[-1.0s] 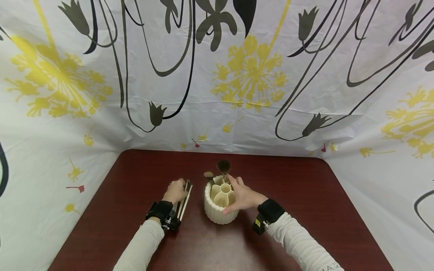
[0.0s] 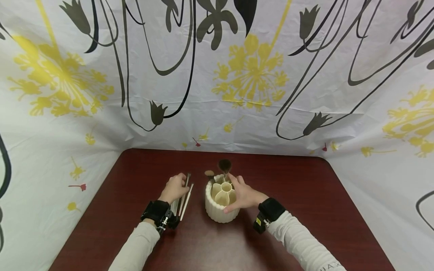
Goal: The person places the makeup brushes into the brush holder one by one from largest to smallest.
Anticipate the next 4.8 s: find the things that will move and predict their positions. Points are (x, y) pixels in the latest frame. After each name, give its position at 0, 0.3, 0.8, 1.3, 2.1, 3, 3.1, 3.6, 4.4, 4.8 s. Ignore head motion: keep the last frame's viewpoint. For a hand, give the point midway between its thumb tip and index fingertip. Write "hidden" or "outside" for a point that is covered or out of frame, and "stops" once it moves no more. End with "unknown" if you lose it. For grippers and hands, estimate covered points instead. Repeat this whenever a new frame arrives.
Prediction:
medium makeup brush with dark bristles: (185, 189) (187, 188) (189, 185) (191, 182) (195, 176) (209, 174) (210, 173) (213, 174) (214, 180) (213, 184)
left hand: (189, 184) (191, 182) (192, 179) (192, 176) (196, 170) (211, 165) (212, 165) (215, 169) (215, 179) (216, 184)

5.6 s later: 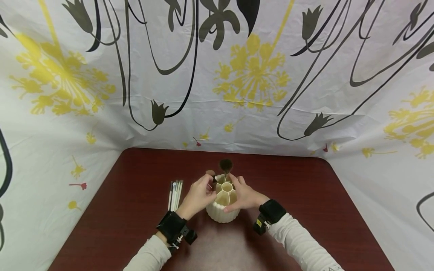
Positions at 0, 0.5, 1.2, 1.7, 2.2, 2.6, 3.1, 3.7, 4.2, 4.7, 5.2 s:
left hand: (216, 189) (217, 191) (217, 193) (196, 189) (176, 187) (171, 189) (172, 189) (177, 189) stops
right hand: (228, 191) (228, 191) (228, 191) (229, 190) (232, 190) (232, 192) (234, 193) (236, 200) stops

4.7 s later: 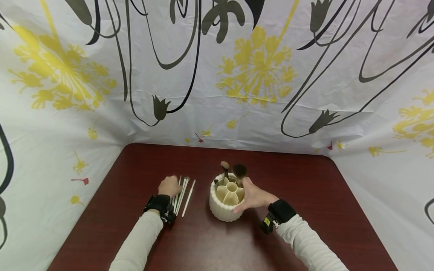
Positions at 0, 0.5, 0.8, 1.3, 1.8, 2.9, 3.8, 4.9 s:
slim white makeup brush with brown tip: (176, 193) (178, 192) (178, 190) (182, 187) (186, 185) (204, 174) (213, 172) (214, 177)
left hand: (180, 189) (180, 188) (180, 186) (184, 184) (187, 181) (203, 169) (212, 168) (214, 176)

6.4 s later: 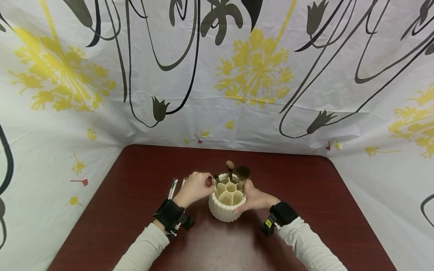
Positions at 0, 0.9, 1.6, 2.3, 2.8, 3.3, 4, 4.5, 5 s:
left hand: (214, 186) (212, 184) (182, 171) (178, 178) (175, 186) (176, 190) (177, 190) (177, 192) (175, 189)

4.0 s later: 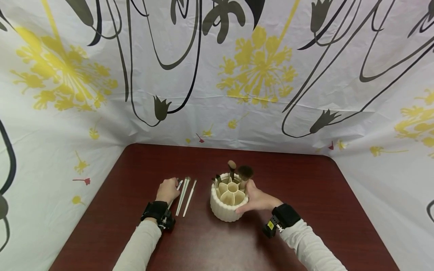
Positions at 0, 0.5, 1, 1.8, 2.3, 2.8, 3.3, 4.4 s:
thin white makeup brush with pale blue tip: (175, 194) (175, 195) (176, 191) (183, 183) (192, 181) (200, 180) (205, 180) (210, 180)
left hand: (179, 190) (179, 191) (177, 188) (187, 178) (195, 175) (202, 175) (205, 174) (210, 177)

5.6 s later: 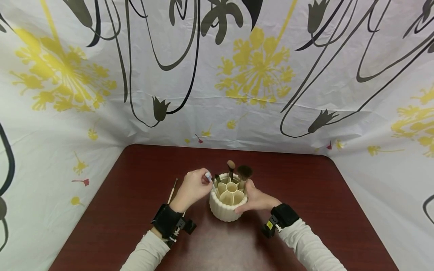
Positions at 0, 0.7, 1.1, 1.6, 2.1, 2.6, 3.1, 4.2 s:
left hand: (212, 183) (214, 186) (214, 186) (199, 179) (186, 173) (187, 182) (187, 188) (187, 191)

